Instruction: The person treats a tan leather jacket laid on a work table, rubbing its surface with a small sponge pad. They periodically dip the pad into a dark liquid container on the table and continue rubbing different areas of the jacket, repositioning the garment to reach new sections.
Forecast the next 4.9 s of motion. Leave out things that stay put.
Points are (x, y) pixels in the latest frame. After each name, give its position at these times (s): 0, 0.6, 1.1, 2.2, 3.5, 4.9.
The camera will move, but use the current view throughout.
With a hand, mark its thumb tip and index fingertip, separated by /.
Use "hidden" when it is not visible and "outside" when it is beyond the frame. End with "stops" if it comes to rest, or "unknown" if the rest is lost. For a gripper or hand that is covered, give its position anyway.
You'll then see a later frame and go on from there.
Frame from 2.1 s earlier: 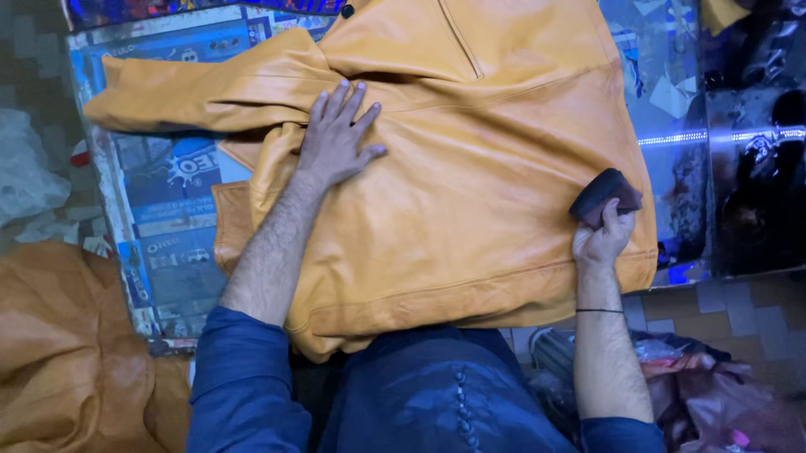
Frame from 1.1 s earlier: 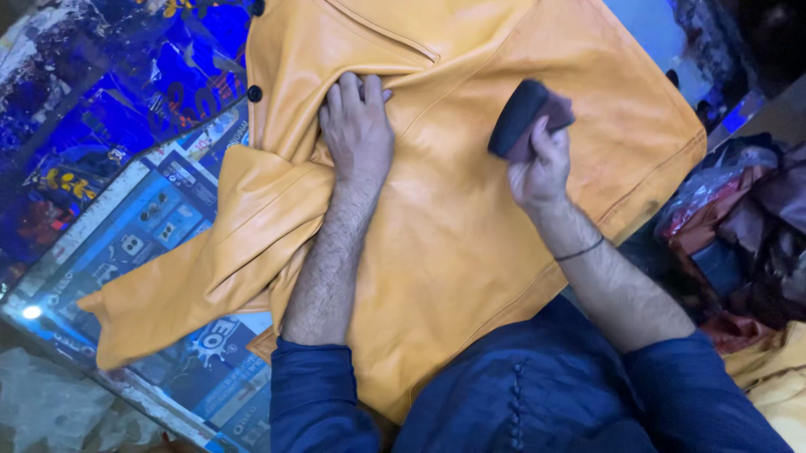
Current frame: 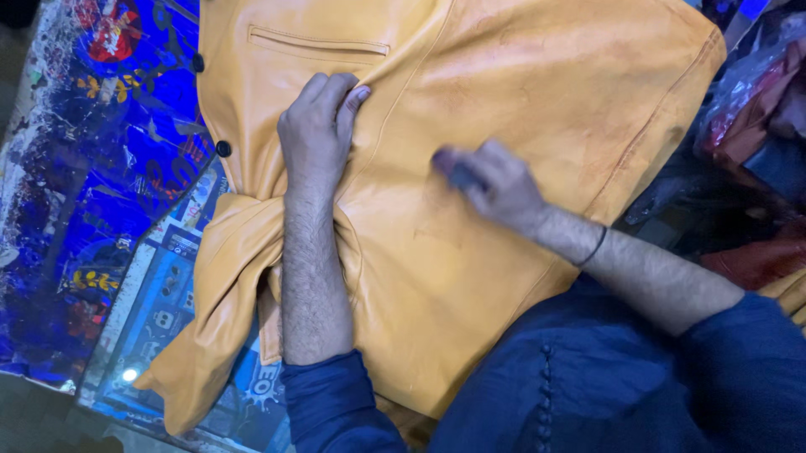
tan leather jacket: (435, 176) (422, 163) (414, 158) (409, 191) (426, 160) (421, 186)
dark sponge pad: (460, 171) (411, 111) (380, 123) (347, 193) (384, 224) (394, 188)
left hand: (366, 88)/(353, 83) (347, 75)/(334, 68) (337, 77)/(325, 71) (307, 247)/(297, 191) (315, 231)/(283, 238) (310, 272)/(300, 281)
right hand: (454, 183)/(449, 162) (408, 148)/(389, 118) (405, 106)/(395, 77) (357, 195)/(341, 172) (387, 231)/(374, 214) (386, 204)/(375, 196)

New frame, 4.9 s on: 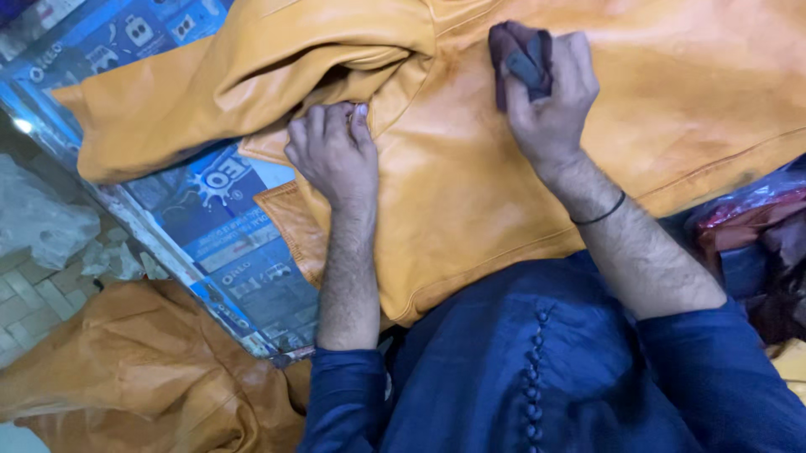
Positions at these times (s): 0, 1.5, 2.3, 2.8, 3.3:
tan leather jacket: (542, 82) (564, 92) (562, 93) (548, 94) (547, 82)
dark sponge pad: (521, 63) (674, 155) (535, 212) (503, 171) (619, 136)
left hand: (366, 106)/(349, 110) (521, 42)/outside outside outside outside
right hand: (497, 79)/(498, 58) (657, 152)/(673, 137) (559, 192)/(553, 187) (540, 159)/(531, 142) (617, 151)/(625, 120)

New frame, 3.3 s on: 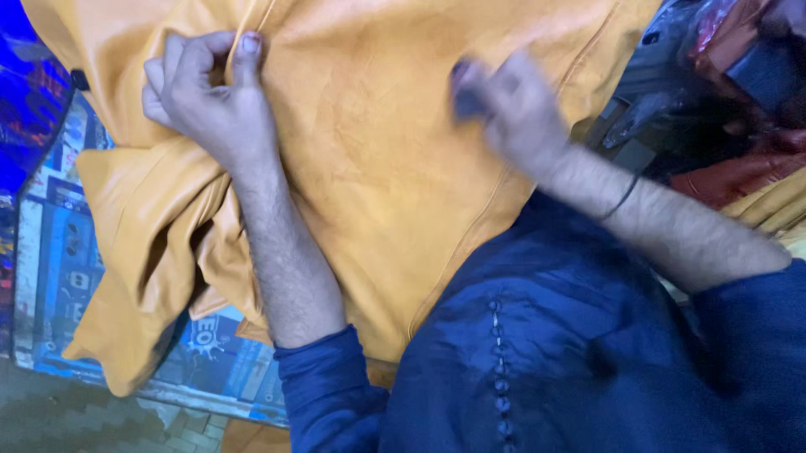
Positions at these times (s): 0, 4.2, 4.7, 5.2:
tan leather jacket: (365, 101) hidden (336, 174) (362, 154)
dark sponge pad: (470, 91) (359, 204) (422, 161) (416, 279)
right hand: (479, 102)/(461, 75) (388, 217)/(357, 229) (476, 227)/(453, 237) (413, 256)/(390, 263)

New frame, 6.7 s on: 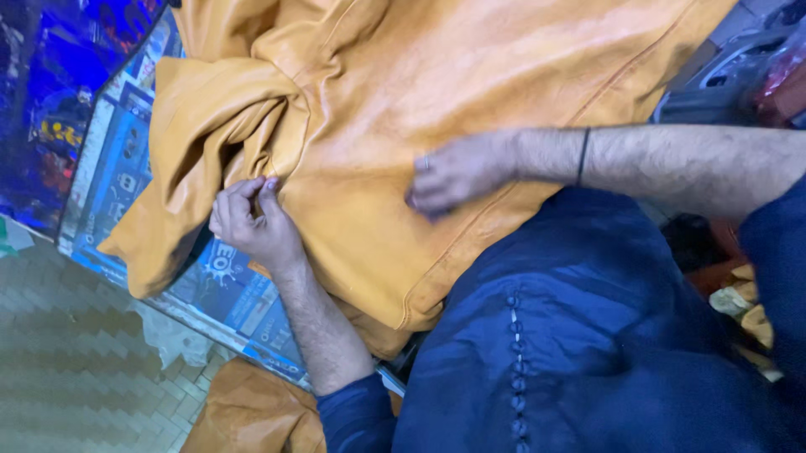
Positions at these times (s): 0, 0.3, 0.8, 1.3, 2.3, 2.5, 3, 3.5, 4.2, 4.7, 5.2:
tan leather jacket: (403, 101) (398, 107) (408, 91) (415, 92) (409, 6) outside outside outside (348, 20) stops
dark sponge pad: (426, 201) (426, 237) (517, 152) (529, 86) outside outside outside outside outside outside outside
left hand: (272, 178)/(263, 185) (271, 177)/(261, 184) (268, 184)/(256, 187) (290, 265)/(253, 273) (348, 198)/(317, 185) (325, 159)/(278, 157) (282, 208)/(258, 206) (291, 139)/(240, 135) (354, 132)/(303, 116) unknown
right hand: (437, 208)/(423, 202) (432, 234)/(427, 224) (545, 114)/(523, 108) (544, 91)/(525, 65) outside outside outside outside outside outside outside

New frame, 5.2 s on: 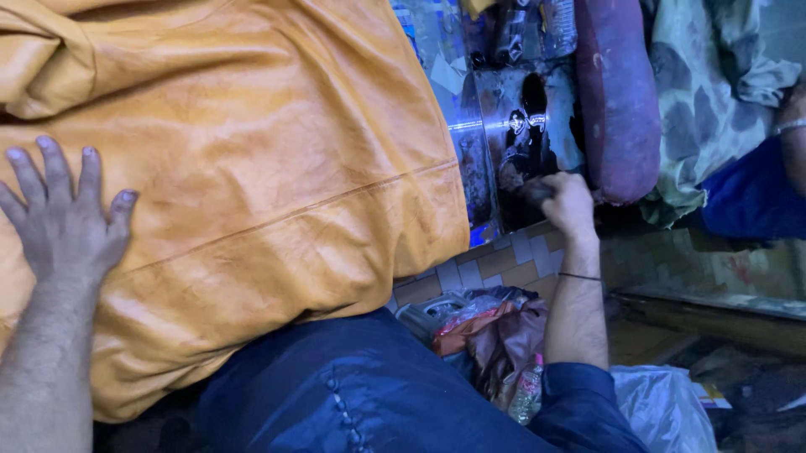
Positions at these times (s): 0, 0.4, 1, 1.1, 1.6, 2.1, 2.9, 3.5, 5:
tan leather jacket: (201, 132) (201, 132) (255, 106) (248, 113) (264, 128) (257, 149) (239, 159) (236, 181) (229, 169)
dark sponge pad: (534, 190) (529, 169) (482, 157) (381, 172) (269, 180) (213, 153) (166, 148) (109, 227) (159, 166)
left hand: (136, 196)/(94, 153) (160, 188)/(112, 143) (200, 214)/(177, 177) (180, 213)/(175, 181) (62, 81)/(98, 73) outside/(13, 101) (2, 132)/outside (20, 120)/outside outside
right hand: (540, 185)/(542, 176) (543, 163)/(549, 159) (481, 152)/(483, 139) (401, 166)/(388, 145) (277, 176)/(272, 151) (222, 148)/(219, 118) (172, 142)/(164, 110) (121, 216)/(134, 197) (162, 163)/(161, 135)

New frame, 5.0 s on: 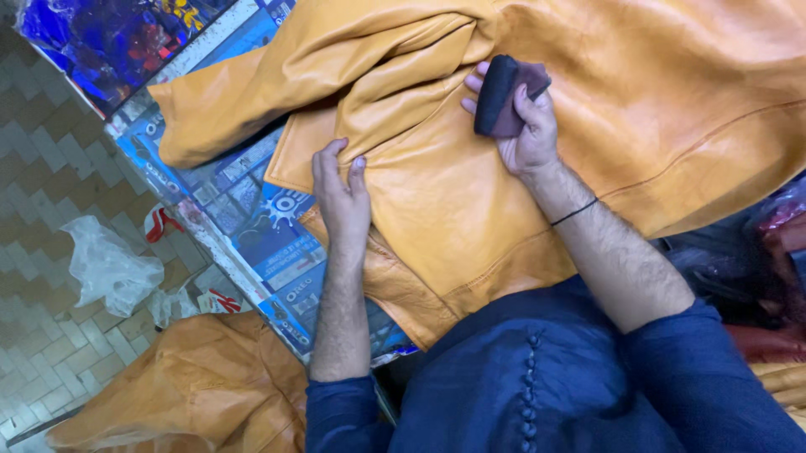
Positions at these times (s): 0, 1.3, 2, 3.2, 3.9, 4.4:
tan leather jacket: (542, 82) (550, 99) (547, 101) (551, 96) (546, 99) (573, 65)
dark sponge pad: (509, 97) (483, 160) (473, 151) (440, 146) (428, 155) (536, 153)
left hand: (362, 158)/(342, 135) (400, 145)/(414, 107) (411, 133)/(417, 91) (388, 160)/(379, 132) (376, 164)/(374, 137) (419, 94)/(399, 89)
right hand: (519, 90)/(500, 65) (479, 157)/(482, 134) (463, 157)/(470, 141) (450, 146)/(457, 126) (432, 154)/(434, 134) (537, 157)/(537, 132)

